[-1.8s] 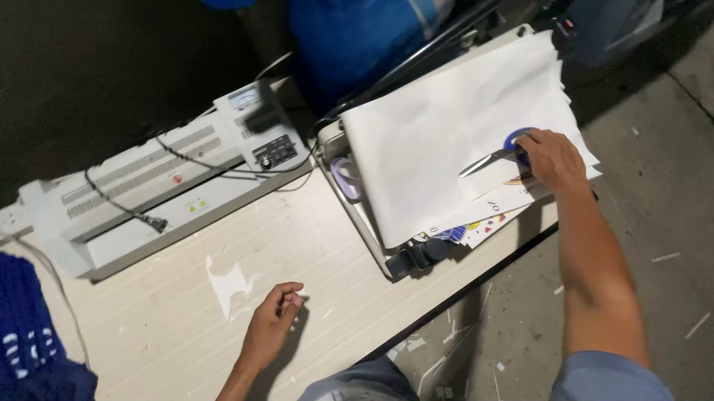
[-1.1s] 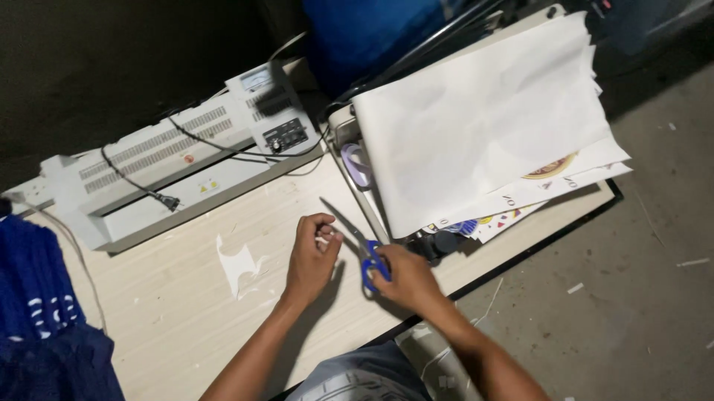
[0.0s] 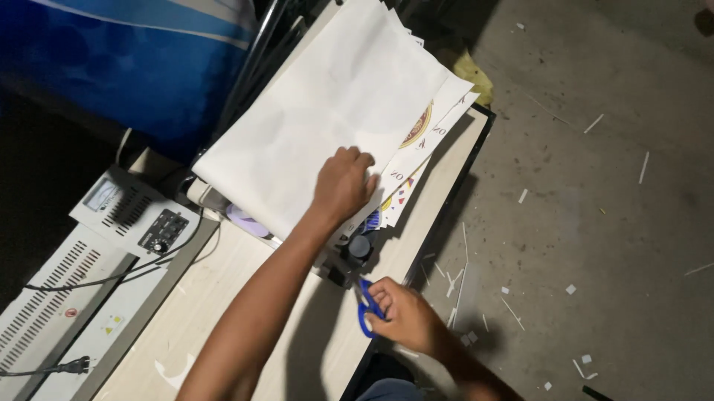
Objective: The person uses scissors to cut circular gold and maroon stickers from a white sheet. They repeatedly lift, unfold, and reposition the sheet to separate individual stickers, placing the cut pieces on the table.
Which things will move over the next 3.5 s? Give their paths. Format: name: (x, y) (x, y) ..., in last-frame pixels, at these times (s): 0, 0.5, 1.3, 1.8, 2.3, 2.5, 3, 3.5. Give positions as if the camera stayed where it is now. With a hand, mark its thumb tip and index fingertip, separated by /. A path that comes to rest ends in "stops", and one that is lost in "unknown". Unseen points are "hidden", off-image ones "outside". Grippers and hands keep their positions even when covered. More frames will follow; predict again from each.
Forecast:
blue-handled scissors: (363, 294) (346, 319) (366, 219) (280, 202) (260, 183) (268, 160) (243, 158) (265, 121)
long white sheet printed with gold and maroon seals: (324, 128) (327, 120) (226, 132) (62, 275) (128, 257) (96, 276) outside outside
left hand: (376, 177)/(370, 165) (373, 155)/(372, 154) (235, 182)/(222, 157) (129, 326)/(130, 312) (153, 306)/(173, 292) (81, 352)/(83, 333) outside outside
right hand: (367, 319)/(371, 300) (349, 337)/(351, 317) (350, 266)/(357, 229) (273, 226)/(288, 193) (282, 203)/(278, 182) (292, 192)/(295, 166) (233, 199)/(258, 167) (269, 130)/(267, 112)

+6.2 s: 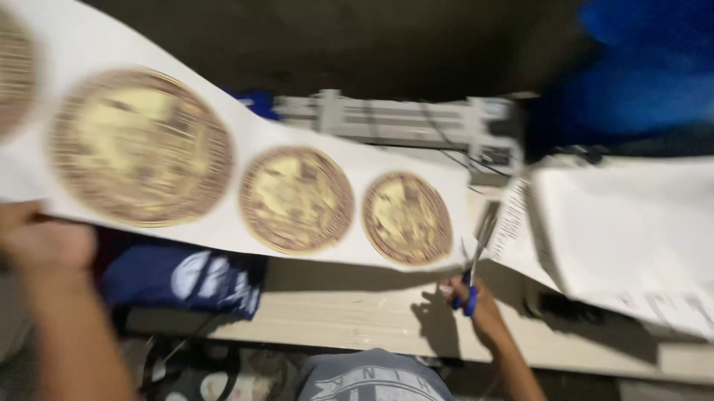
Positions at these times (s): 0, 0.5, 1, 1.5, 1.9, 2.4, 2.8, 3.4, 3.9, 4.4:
blue-handled scissors: (470, 278) (428, 266) (454, 270) (450, 273) (453, 321) (428, 298) (428, 298) (429, 287) (430, 284) (434, 275)
long white sheet printed with gold and maroon seals: (201, 167) (180, 180) (237, 189) (251, 198) (254, 198) (255, 198) (258, 199) stops
right hand: (457, 280)/(454, 284) (413, 268)/(417, 277) (439, 268)/(443, 278) (434, 275)/(439, 279) (438, 326)/(441, 337) (413, 309)/(417, 317) (416, 310)/(418, 318) (415, 298)/(421, 308) (416, 296)/(421, 306) (419, 278)/(417, 292)

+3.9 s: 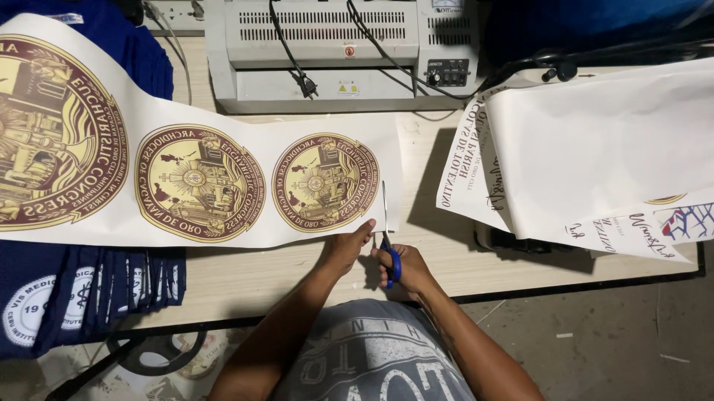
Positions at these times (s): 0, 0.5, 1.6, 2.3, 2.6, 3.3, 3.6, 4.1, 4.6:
blue-handled scissors: (387, 236) (390, 228) (388, 215) (387, 200) (388, 191) (389, 184) (389, 185) (405, 181) (418, 214)
long white sheet printed with gold and maroon seals: (162, 167) (162, 168) (160, 171) (164, 168) (165, 172) (167, 172) (166, 172) (155, 160) (139, 155)
left hand: (372, 222)/(371, 228) (373, 231)/(373, 236) (372, 237)/(372, 238) (370, 241)/(370, 242) (371, 243)/(371, 246) (372, 245)/(372, 248) (372, 245)/(371, 248) (333, 234)/(342, 236) (294, 230)/(300, 224)
right hand: (373, 252)/(380, 261) (374, 235)/(374, 247) (371, 220)/(378, 234) (372, 206)/(371, 219) (372, 197)/(375, 211) (372, 188)/(374, 204) (371, 190)/(377, 206) (388, 198)/(398, 201) (397, 235)/(427, 220)

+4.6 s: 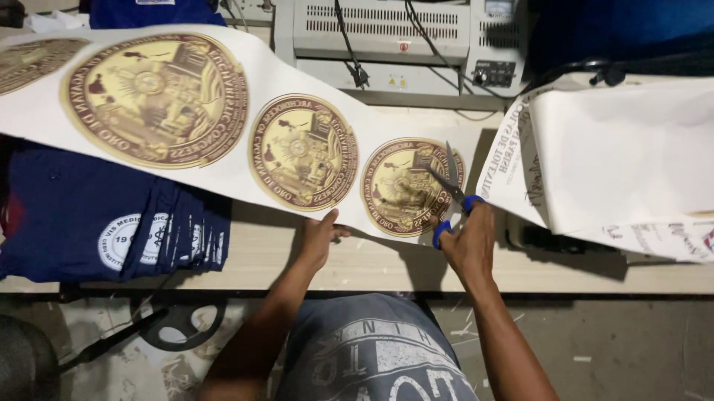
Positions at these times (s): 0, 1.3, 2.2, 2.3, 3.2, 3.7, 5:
blue-handled scissors: (459, 200) (368, 260) (368, 262) (367, 260) (370, 248) (371, 236) (370, 214)
long white sheet printed with gold and maroon seals: (212, 123) (239, 135) (236, 137) (237, 138) (235, 138) (230, 139) (219, 137)
left hand: (334, 210)/(338, 206) (359, 219)/(358, 213) (357, 222)/(357, 226) (356, 223)/(356, 227) (355, 229)/(355, 232) (353, 232)/(352, 237) (352, 229)/(352, 228)
right hand: (437, 219)/(467, 207) (354, 270)/(356, 277) (354, 271)/(363, 281) (354, 269)/(363, 279) (356, 259)/(363, 268) (359, 243)/(362, 254) (356, 220)/(364, 233)

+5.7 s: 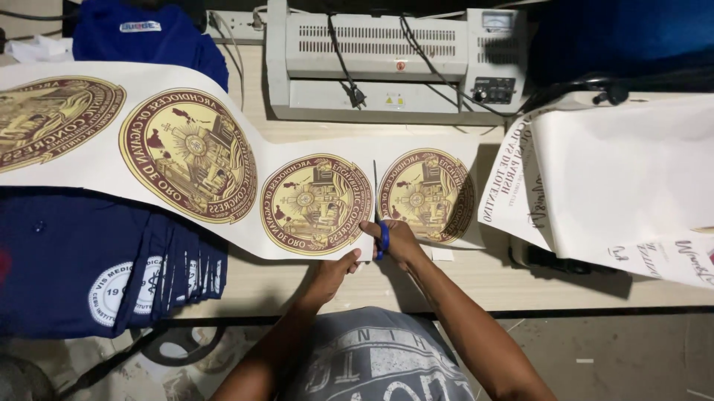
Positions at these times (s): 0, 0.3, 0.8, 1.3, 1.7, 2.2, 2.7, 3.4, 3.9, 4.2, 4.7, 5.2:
blue-handled scissors: (378, 216) (379, 200) (379, 193) (379, 219) (434, 201) (458, 212) (414, 283) (379, 272) (382, 276) (380, 260) (379, 263) (380, 249)
long white sheet printed with gold and maroon seals: (214, 164) (205, 165) (195, 156) (190, 157) (223, 156) (261, 168) (265, 178) (264, 177) (265, 178) (266, 181) (262, 179) (260, 181)
cut piece with a small gold seal: (430, 192) (426, 190) (473, 213) stops
left hand: (358, 251)/(363, 249) (356, 255)/(357, 257) (357, 256)/(358, 256) (353, 252)/(354, 254) (335, 234)/(340, 230) (339, 219)/(340, 214) (357, 223)/(357, 218) (360, 227)/(358, 220) (359, 228)/(356, 225) (361, 231)/(359, 228) (359, 231)/(356, 225) (359, 235)/(360, 235)
right hand: (364, 221)/(369, 238) (363, 205)/(363, 219) (363, 199)/(369, 214) (362, 227)/(369, 234) (414, 219)/(417, 218) (447, 238)/(465, 232) (420, 289)/(413, 294) (380, 282)/(369, 295) (379, 287)/(377, 297) (381, 270)/(371, 282) (377, 273)/(374, 283) (380, 255)/(371, 266)

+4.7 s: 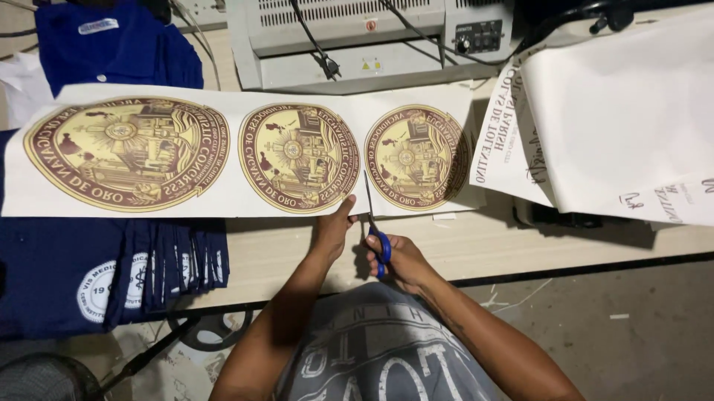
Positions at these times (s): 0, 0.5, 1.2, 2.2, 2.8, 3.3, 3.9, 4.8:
blue-handled scissors: (373, 227) (372, 212) (370, 204) (369, 184) (369, 172) (370, 164) stops
long white sheet printed with gold and maroon seals: (245, 154) (243, 156) (238, 165) (226, 159) (220, 161) (208, 160) (201, 160) (196, 159)
cut piece with a small gold seal: hidden hidden hidden (403, 150) (409, 144) (409, 141) (407, 137) (410, 131)
left hand: (351, 197)/(349, 192) (352, 201)/(354, 202) (345, 208)/(348, 207) stops
right hand: (371, 237)/(369, 248) (372, 219)/(365, 231) (370, 211)/(366, 220) (367, 194)/(362, 203) (368, 182)/(359, 191) (366, 172)/(356, 178) (361, 166)/(353, 171) (358, 170)/(354, 175)

